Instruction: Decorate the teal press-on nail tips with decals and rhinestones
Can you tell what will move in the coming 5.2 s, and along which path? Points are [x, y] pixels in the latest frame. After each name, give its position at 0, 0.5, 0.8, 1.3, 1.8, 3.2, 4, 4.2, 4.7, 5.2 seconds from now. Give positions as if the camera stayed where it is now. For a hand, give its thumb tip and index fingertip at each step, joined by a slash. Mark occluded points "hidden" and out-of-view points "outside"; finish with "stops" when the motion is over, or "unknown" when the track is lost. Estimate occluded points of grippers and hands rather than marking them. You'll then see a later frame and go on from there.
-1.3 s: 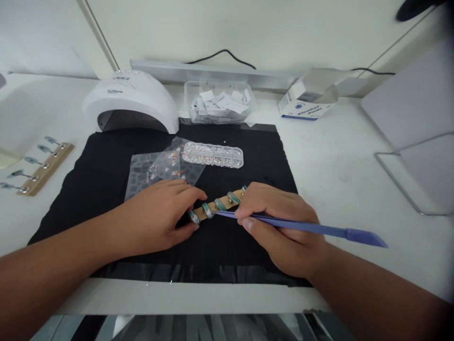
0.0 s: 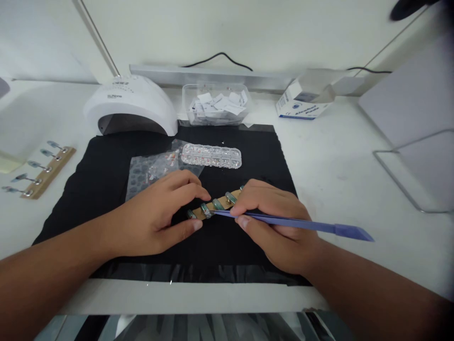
purple tweezers: [294, 223] [322, 217] [338, 219] [357, 206] [328, 169] [309, 168] [320, 200] [314, 262] [275, 279] [340, 243]
clear nail decal sheet: [148, 173] [148, 173] [148, 173] [148, 173] [148, 173] [156, 180] [131, 237] [147, 255] [159, 272] [193, 231]
left hand: [197, 218]/[210, 201] [200, 208]/[213, 215] [203, 209]/[217, 218] [203, 208]/[217, 217] [204, 211]/[216, 220] [156, 176]/[162, 148] [159, 201]/[167, 191] [174, 218]/[186, 210] [194, 234]/[209, 222] [179, 221]/[193, 153]
right hand: [243, 212]/[236, 224] [256, 204]/[252, 216] [263, 203]/[260, 213] [279, 191]/[277, 197] [284, 166]/[285, 167] [274, 166]/[273, 167] [294, 202]/[288, 207] [286, 272]/[269, 284] [234, 283]/[212, 306] [286, 235]/[269, 238]

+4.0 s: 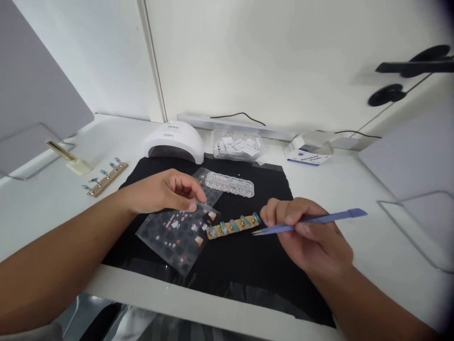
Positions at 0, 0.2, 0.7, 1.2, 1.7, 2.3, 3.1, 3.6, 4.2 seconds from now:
purple tweezers: [311, 222] [303, 250] [281, 270] [319, 244] [314, 242] [304, 246] [311, 257] [312, 265] [297, 267]
clear nail decal sheet: [177, 232] [187, 247] [197, 260] [227, 230] [228, 230] [231, 238] [233, 225] [236, 231] [234, 232]
left hand: [197, 210]/[203, 204] [207, 225]/[216, 220] [221, 239]/[231, 233] [214, 225]/[227, 181] [219, 229]/[227, 207] [219, 239]/[230, 224] [220, 235]/[235, 222] [222, 236]/[238, 220] [227, 234]/[235, 228]
right hand: [295, 222]/[291, 224] [287, 257]/[277, 263] [252, 276]/[239, 280] [289, 241]/[278, 238] [281, 237]/[271, 231] [277, 246]/[266, 242] [278, 253]/[265, 246] [278, 264]/[269, 255] [280, 276]/[265, 253]

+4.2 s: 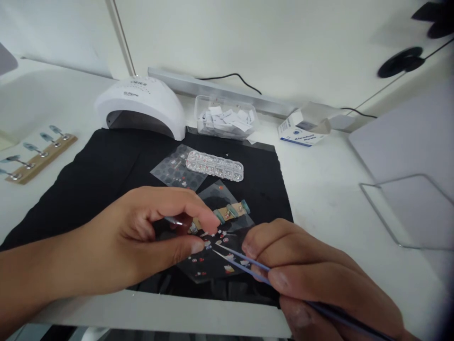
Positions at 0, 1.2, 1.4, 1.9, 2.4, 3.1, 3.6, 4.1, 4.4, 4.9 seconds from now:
purple tweezers: [312, 303] [302, 286] [302, 288] [303, 294] [302, 294] [307, 288] [306, 288] [307, 276] [306, 260] [302, 256]
clear nail decal sheet: [215, 239] [219, 232] [218, 232] [219, 234] [219, 237] [216, 242] [216, 243] [212, 250] [211, 253] [214, 249]
left hand: [206, 239]/[217, 230] [199, 227]/[215, 230] [199, 228]/[217, 234] [200, 230]/[218, 236] [200, 231]/[218, 238] [200, 233]/[214, 240] [201, 234]/[213, 243] [200, 236]/[218, 235] [204, 243]/[217, 238] [204, 247]/[219, 239]
right hand: [277, 298]/[265, 288] [268, 273]/[249, 275] [266, 272]/[246, 277] [267, 274]/[249, 291] [266, 274]/[250, 289] [267, 274]/[251, 284] [263, 274]/[246, 280] [264, 266]/[248, 268] [275, 254]/[254, 255] [275, 256]/[258, 251]

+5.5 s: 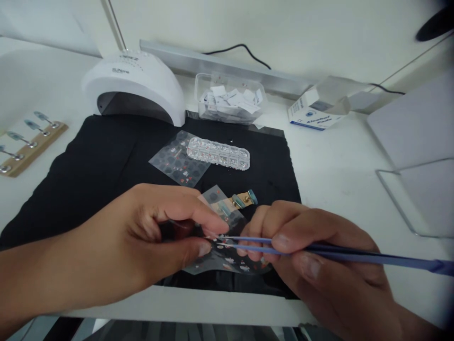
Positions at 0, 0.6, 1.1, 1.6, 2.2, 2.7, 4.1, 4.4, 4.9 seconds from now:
purple tweezers: [332, 254] [330, 257] [323, 255] [323, 251] [323, 255] [322, 254] [286, 248] [289, 244] [290, 243]
clear nail decal sheet: [223, 242] [223, 237] [223, 230] [223, 230] [223, 231] [217, 242] [167, 159] stops
left hand: [207, 238]/[225, 242] [208, 236]/[223, 240] [205, 234]/[221, 241] [206, 237]/[222, 244] [207, 237]/[222, 243] [209, 236]/[223, 230] [190, 227]/[186, 209] [194, 221]/[188, 215] [189, 214]/[189, 218]
right hand: [292, 253]/[279, 252] [284, 251]/[272, 250] [288, 256]/[272, 252] [284, 257]/[267, 253] [285, 258]/[266, 253] [284, 255]/[268, 248] [238, 229]/[229, 239] [239, 227]/[234, 237] [239, 225]/[233, 235]

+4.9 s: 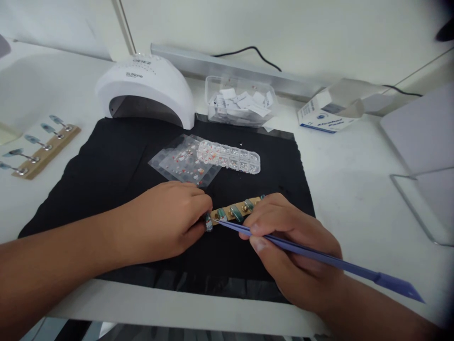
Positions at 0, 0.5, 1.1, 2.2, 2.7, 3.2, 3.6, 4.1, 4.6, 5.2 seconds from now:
purple tweezers: [316, 256] [311, 252] [309, 250] [333, 255] [340, 255] [347, 255] [357, 261] [373, 266] [387, 276] [379, 295]
clear nail decal sheet: [180, 163] [180, 163] [180, 163] [180, 163] [180, 163] [186, 159] [187, 161] [187, 163] [201, 188] [204, 210]
left hand: [200, 218]/[200, 223] [200, 221]/[200, 224] [200, 219]/[201, 222] [209, 225]/[205, 229] [187, 171]/[188, 169] [168, 156]/[166, 140] [181, 170]/[176, 141] [177, 146]/[178, 133] [185, 158]/[181, 166] [197, 190]/[192, 190]
right hand: [256, 233]/[253, 244] [253, 233]/[251, 245] [251, 230]/[248, 242] [267, 235]/[267, 236] unknown

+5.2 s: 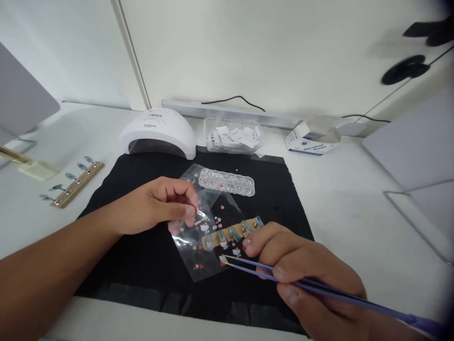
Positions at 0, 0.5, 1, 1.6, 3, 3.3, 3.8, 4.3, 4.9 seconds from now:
purple tweezers: [330, 295] [332, 281] [344, 275] [333, 281] [356, 288] [348, 290] [343, 275] [348, 293] [346, 284]
clear nail decal sheet: [206, 232] [214, 226] [226, 204] [225, 204] [244, 202] [241, 206] [238, 215] [242, 209] [241, 215]
left hand: [199, 215]/[195, 214] [196, 219]/[209, 179] [202, 227]/[213, 191] [215, 233]/[222, 214] [222, 241]/[235, 218] [223, 236]/[229, 218] [220, 231]/[223, 217] [222, 233]/[228, 206] [222, 227]/[223, 202]
right hand: [276, 277]/[275, 284] [284, 261]/[274, 268] [293, 251]/[291, 251] [281, 259]/[277, 256] [287, 263]/[293, 264] [283, 266]/[287, 270] [281, 258]/[288, 259] [283, 267]/[288, 273] [282, 263]/[289, 268]

